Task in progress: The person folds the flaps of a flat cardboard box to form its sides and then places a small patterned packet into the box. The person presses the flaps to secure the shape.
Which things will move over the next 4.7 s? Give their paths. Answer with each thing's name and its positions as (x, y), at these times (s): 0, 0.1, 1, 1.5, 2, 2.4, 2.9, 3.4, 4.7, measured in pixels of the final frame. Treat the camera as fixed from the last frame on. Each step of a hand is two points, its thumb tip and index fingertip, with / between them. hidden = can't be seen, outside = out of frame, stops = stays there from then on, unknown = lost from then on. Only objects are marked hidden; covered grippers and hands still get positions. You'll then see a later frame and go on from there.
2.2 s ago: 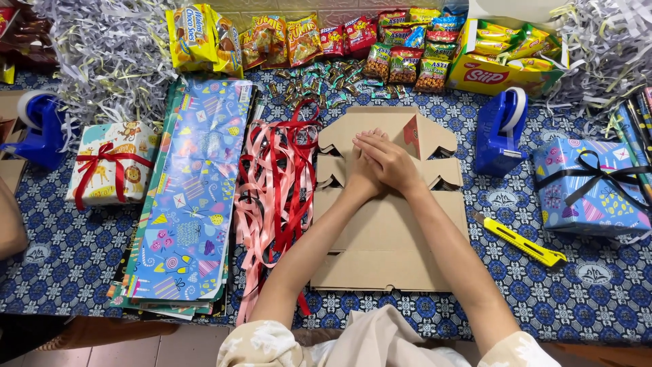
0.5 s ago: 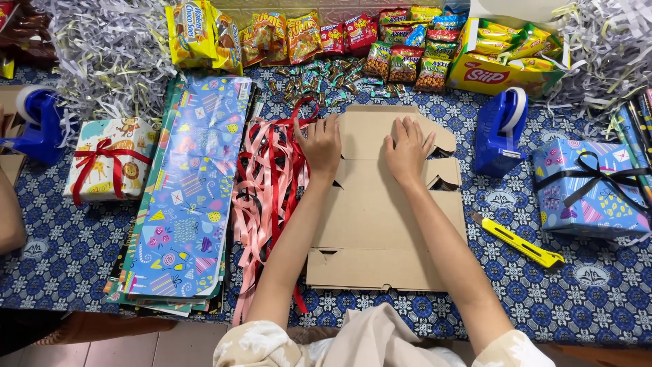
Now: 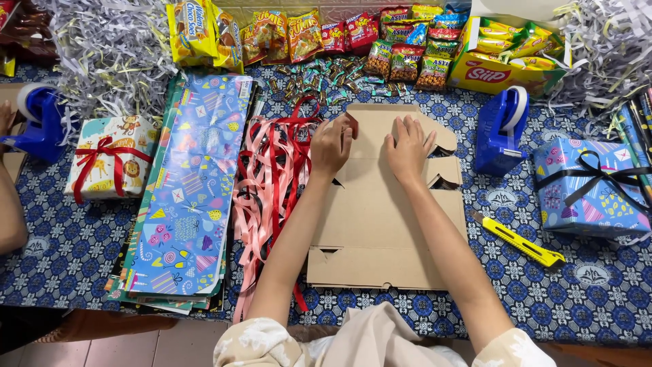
left hand: (351, 129)/(349, 119) (354, 132)/(351, 126) (349, 138)/(352, 137) (344, 140)/(354, 126) (345, 162)/(349, 136) (351, 175)/(347, 154) (353, 173)/(347, 151) stops
right hand: (389, 137)/(397, 120) (389, 137)/(397, 120) (367, 150)/(359, 142) (358, 150)/(351, 141) (355, 156)/(349, 139) (344, 147)/(346, 133) (340, 139)/(344, 131) (339, 136)/(348, 123) (349, 142)/(345, 126)

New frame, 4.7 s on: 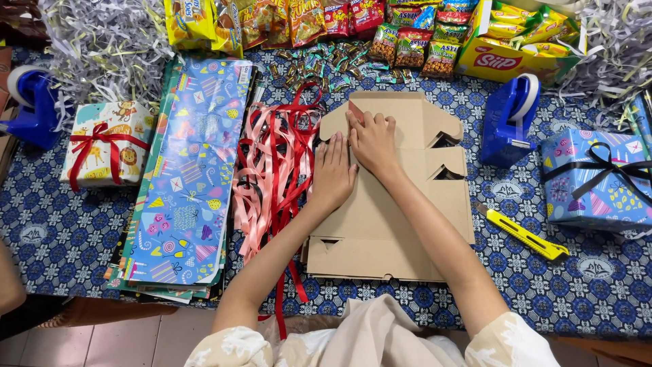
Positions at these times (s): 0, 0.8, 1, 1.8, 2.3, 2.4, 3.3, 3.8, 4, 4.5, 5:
left hand: (356, 164)/(346, 138) (353, 167)/(345, 139) (353, 167)/(345, 140) (357, 166)/(347, 139) (357, 167)/(346, 140) (356, 167)/(338, 138) (357, 121)/(358, 116) (374, 110)/(376, 95) stops
right hand: (353, 131)/(349, 115) (354, 157)/(347, 140) (355, 157)/(348, 143) (374, 132)/(363, 128) (359, 142)/(359, 117) (355, 145)/(358, 114) (382, 151)/(374, 117) (419, 120)/(409, 114) (399, 129)/(394, 121) (394, 117)/(402, 89) (387, 118)/(397, 96)

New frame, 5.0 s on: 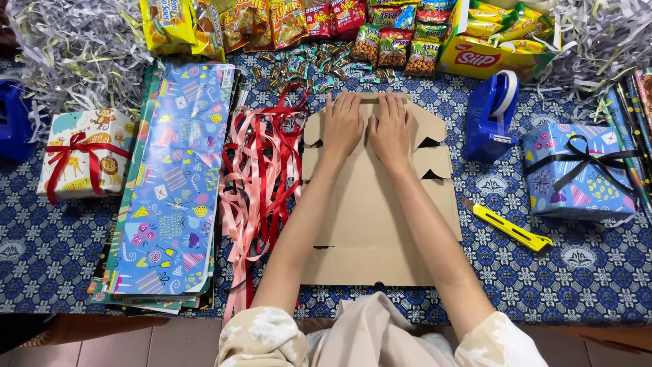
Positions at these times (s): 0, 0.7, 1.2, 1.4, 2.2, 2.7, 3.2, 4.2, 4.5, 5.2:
left hand: (360, 113)/(359, 97) (358, 114)/(360, 102) (363, 121)/(360, 107) (369, 123)/(359, 108) (364, 113)/(361, 110) (368, 112)/(359, 111) (352, 105)/(346, 110) (377, 120)/(367, 109) (359, 110)/(351, 111) (347, 120)/(338, 107)
right hand: (372, 117)/(381, 96) (386, 120)/(381, 105) (384, 117)/(378, 109) (382, 121)/(376, 108) (388, 114)/(384, 108) (393, 115)/(388, 108) (404, 117)/(404, 107) (376, 123)/(368, 114) (386, 118)/(382, 110) (389, 120)/(401, 108)

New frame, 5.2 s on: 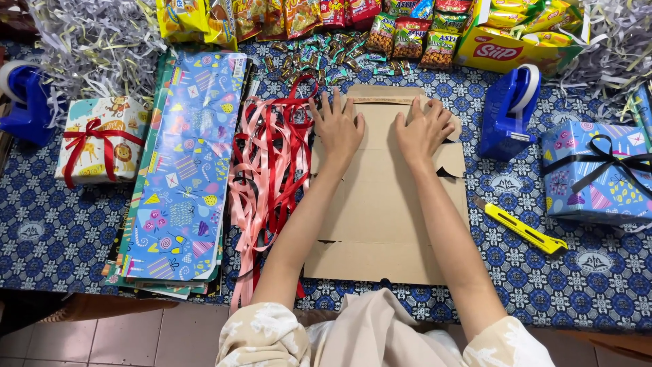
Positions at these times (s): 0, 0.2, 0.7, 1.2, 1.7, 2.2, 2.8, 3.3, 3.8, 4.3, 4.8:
left hand: (359, 114)/(350, 100) (372, 112)/(357, 101) (394, 110)/(377, 101) (403, 116)/(394, 103) (361, 113)/(345, 97) (374, 127)/(371, 103) (365, 115)/(345, 95) (363, 117)/(365, 102) (374, 181)/(381, 159) (377, 181)/(380, 151) (379, 203)/(384, 172)
right hand: (402, 115)/(416, 103) (399, 116)/(414, 103) (401, 116)/(413, 102) (403, 117)/(412, 102) (402, 112)/(396, 94) (385, 119)/(377, 102) (396, 112)/(409, 89) (393, 112)/(383, 93) (382, 99)/(387, 96) (395, 61)/(393, 64) (403, 62)/(381, 60)

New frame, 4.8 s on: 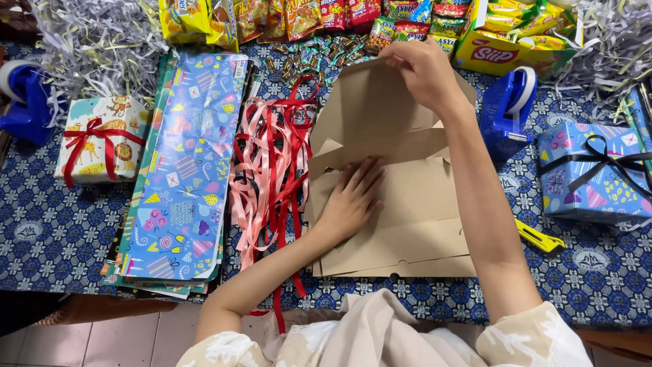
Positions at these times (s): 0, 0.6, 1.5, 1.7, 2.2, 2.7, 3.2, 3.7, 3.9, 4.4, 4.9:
flat cardboard box with red printed outside: (387, 171) (383, 153) (386, 187) (382, 188) (383, 189) (386, 189) (386, 189) (386, 193) (384, 195) stops
left hand: (380, 201)/(385, 170) (376, 176)/(379, 145) (365, 182)/(360, 171) (360, 184)/(354, 174) (297, 148)/(304, 145) (340, 195)/(385, 179) (356, 170)/(379, 159) (352, 201)/(375, 197) (350, 215)/(375, 210) (342, 226)/(375, 222) (343, 226)/(376, 223)
right hand: (404, 62)/(382, 60) (422, 44)/(408, 41) (395, 208)/(386, 197) (383, 214)/(377, 200) (380, 220)/(376, 205) (389, 215)/(388, 192) (435, 197)/(425, 191) (464, 167)/(445, 162) (481, 160)/(454, 156) (452, 173)/(453, 155) (404, 198)/(400, 170)

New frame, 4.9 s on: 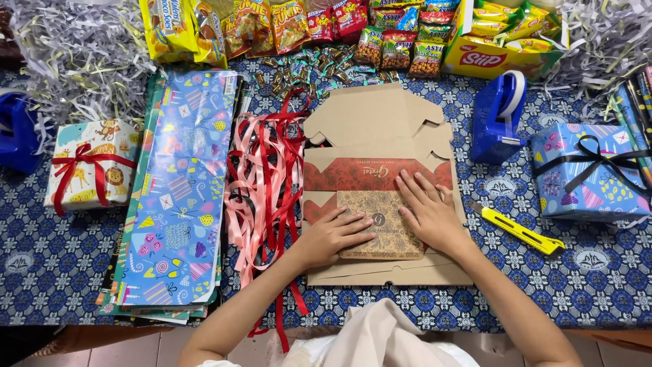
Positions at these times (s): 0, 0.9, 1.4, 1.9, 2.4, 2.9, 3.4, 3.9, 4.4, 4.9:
left hand: (342, 239)/(375, 236) (341, 249)/(373, 235) (350, 249)/(373, 233) (360, 277)/(375, 233) (351, 191)/(346, 163) (362, 196)/(352, 165) (361, 196)/(351, 165) (361, 195)/(352, 165) (364, 195)/(362, 168) (366, 196)/(361, 166)
right hand: (401, 208)/(396, 180) (375, 187)/(364, 161) (363, 180)/(345, 161) (359, 178)/(335, 160) (359, 181)/(350, 170) (373, 182)/(358, 169) (412, 181)/(399, 170) (401, 185)/(410, 169) (397, 176)/(403, 156) (378, 182)/(385, 155)

